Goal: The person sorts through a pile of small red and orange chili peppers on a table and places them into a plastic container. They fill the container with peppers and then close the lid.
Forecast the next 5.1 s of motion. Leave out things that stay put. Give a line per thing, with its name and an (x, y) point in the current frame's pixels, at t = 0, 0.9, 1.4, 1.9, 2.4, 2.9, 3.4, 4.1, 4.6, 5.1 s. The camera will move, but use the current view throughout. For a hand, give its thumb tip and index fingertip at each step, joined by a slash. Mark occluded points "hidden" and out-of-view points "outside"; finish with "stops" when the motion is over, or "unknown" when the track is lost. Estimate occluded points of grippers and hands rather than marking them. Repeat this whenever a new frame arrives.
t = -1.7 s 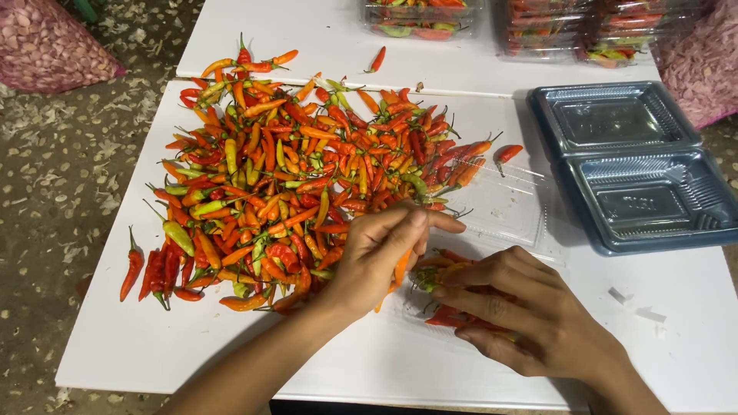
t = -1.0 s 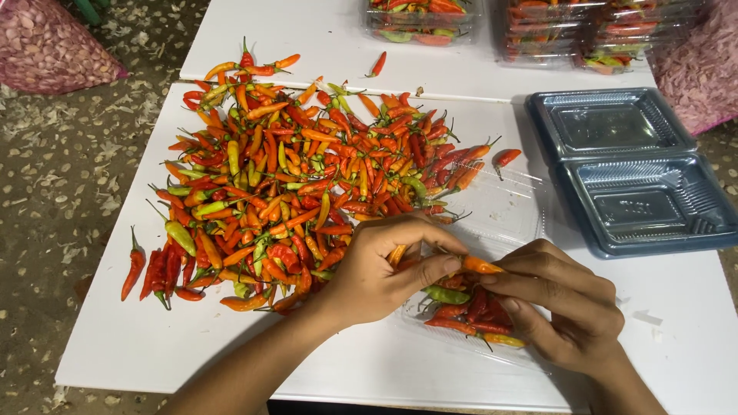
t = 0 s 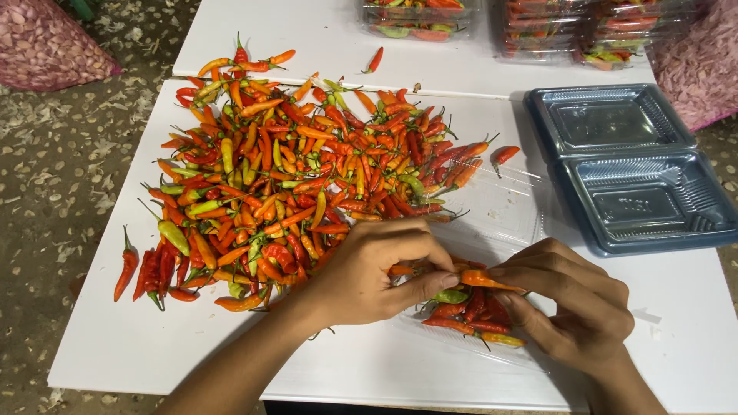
orange chili pepper: (489, 280) (459, 271) hidden hidden hidden hidden hidden hidden hidden hidden
long orange chili pepper: hidden (433, 241) (449, 250) (492, 251) (475, 252) (481, 251) (489, 246) (473, 271) (471, 277) (471, 277)
small orange chili pepper: (400, 270) (414, 260) (427, 247) (414, 242) (408, 244) (407, 249) (401, 230) (428, 243) hidden hidden
left hand: (455, 278)/(449, 277) (422, 238)/(446, 215) (450, 247)/(465, 216) (446, 251)/(461, 218) (454, 251)/(463, 238) (464, 266)/(469, 242) (421, 236)/(447, 209) (453, 258)/(454, 209) (469, 303)/(481, 307) (383, 218)/(394, 206)
right hand: (500, 296)/(499, 273) (456, 313)/(440, 289) (450, 311)/(437, 291) (521, 294)/(532, 286) (515, 272)/(523, 262) (514, 258)/(519, 250) (523, 253)/(527, 248) (509, 271)/(504, 268) (514, 255)/(506, 249) (518, 248)/(510, 245)

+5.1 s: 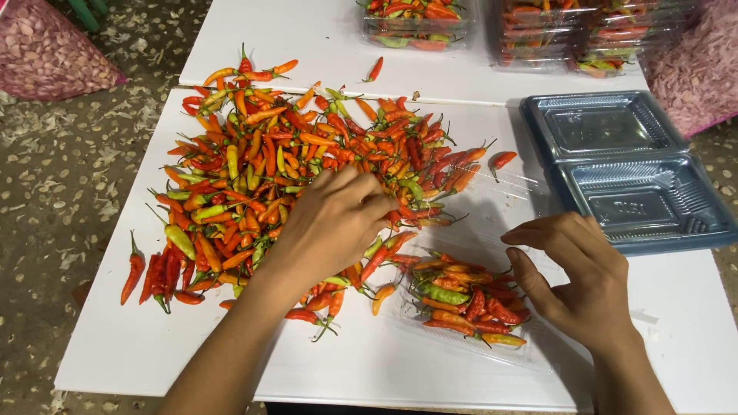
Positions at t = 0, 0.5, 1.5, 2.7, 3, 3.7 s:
red chili pepper: hidden hidden (483, 265) (475, 320) stops
left hand: (383, 219)/(395, 207) (387, 197)/(388, 191) (451, 261)/(450, 255) (457, 312)/(451, 307) (453, 266)/(443, 259) (418, 241)/(425, 211)
right hand: (515, 246)/(507, 244) (514, 245)/(506, 239) (502, 276)/(508, 259) (554, 276)/(564, 238) (608, 222)/(608, 217) (544, 297)/(570, 258)

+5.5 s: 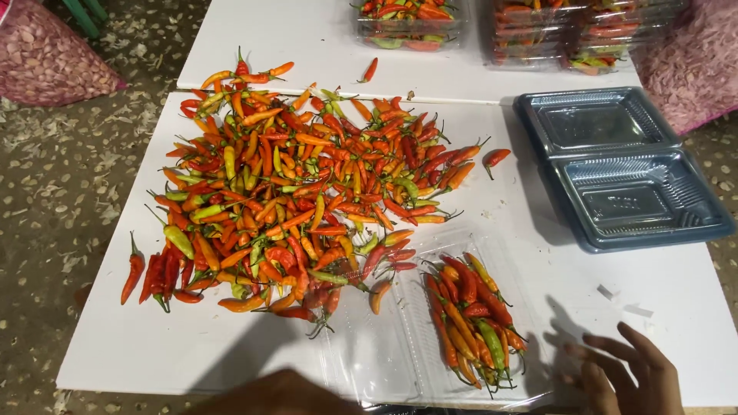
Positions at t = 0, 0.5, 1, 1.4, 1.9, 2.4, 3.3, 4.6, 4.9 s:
clear clamshell container of chilies: (455, 324) (453, 323) (478, 281) (413, 112) outside outside outside outside outside

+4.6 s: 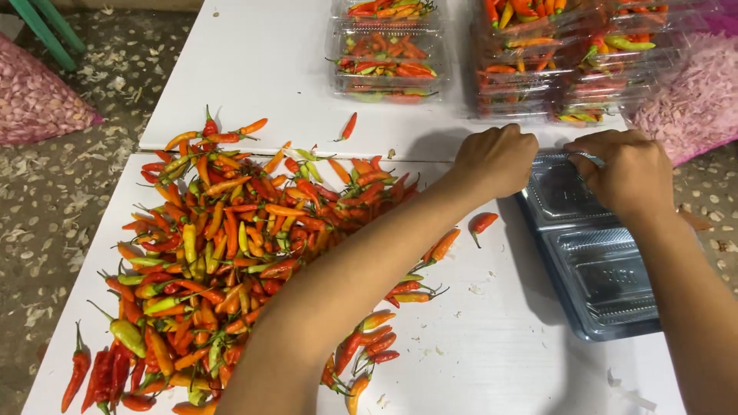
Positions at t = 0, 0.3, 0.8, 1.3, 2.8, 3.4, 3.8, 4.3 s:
left hand: (512, 163)/(516, 164) (513, 170)/(512, 171) (513, 163)/(517, 159) (552, 142)/(550, 145) (602, 119)/(594, 125) (600, 120)/(589, 115) (602, 122)/(600, 122) (549, 158)/(548, 150)
right hand: (578, 162)/(578, 141) (577, 162)/(568, 143) (574, 156)/(573, 143) (581, 154)/(578, 138) (610, 133)/(618, 115) (613, 132)/(617, 114) (609, 132)/(610, 118) (648, 135)/(651, 136)

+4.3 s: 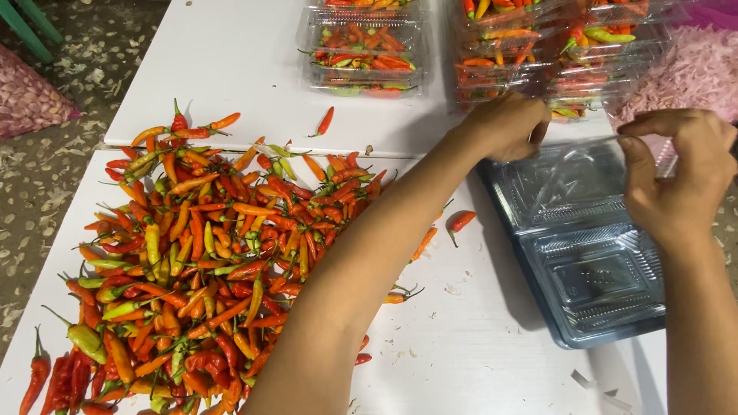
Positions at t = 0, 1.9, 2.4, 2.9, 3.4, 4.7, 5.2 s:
empty clear clamshell container: hidden (562, 384) outside outside outside (445, 350) (422, 324)
empty clear clamshell container: (588, 231) (579, 350) outside outside outside (459, 378) (521, 315)
left hand: (532, 154)/(531, 147) (499, 271)/(528, 255) (382, 322)/(408, 319) (383, 326)/(402, 326) (379, 330)/(401, 325) (373, 305)/(385, 296) (343, 278)/(350, 276)
right hand: (629, 132)/(632, 133) (695, 216)/(681, 199) (534, 335)/(526, 342) (530, 355)/(520, 362) (518, 323)/(510, 314) (555, 325)/(537, 331) unknown

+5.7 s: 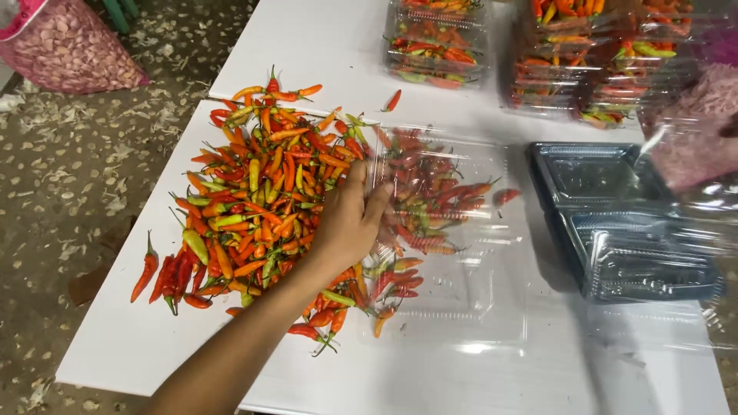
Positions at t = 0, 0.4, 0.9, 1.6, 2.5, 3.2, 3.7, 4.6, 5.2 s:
empty clear clamshell container: (447, 242) (451, 272) (485, 324) (480, 308) stops
empty clear clamshell container: (605, 230) (636, 208) (614, 210) (624, 208) stops
handful of red and orange chilies: hidden hidden hidden hidden (371, 170) (373, 168) (375, 189) (387, 187) (378, 152)
left hand: (387, 186)/(387, 180) (403, 223)/(399, 202) (442, 281)/(441, 239) (369, 220)/(368, 178) (363, 208)/(390, 150) (361, 206)/(382, 158) (380, 227)/(390, 170) (368, 221)/(391, 181) (384, 167)/(390, 148)

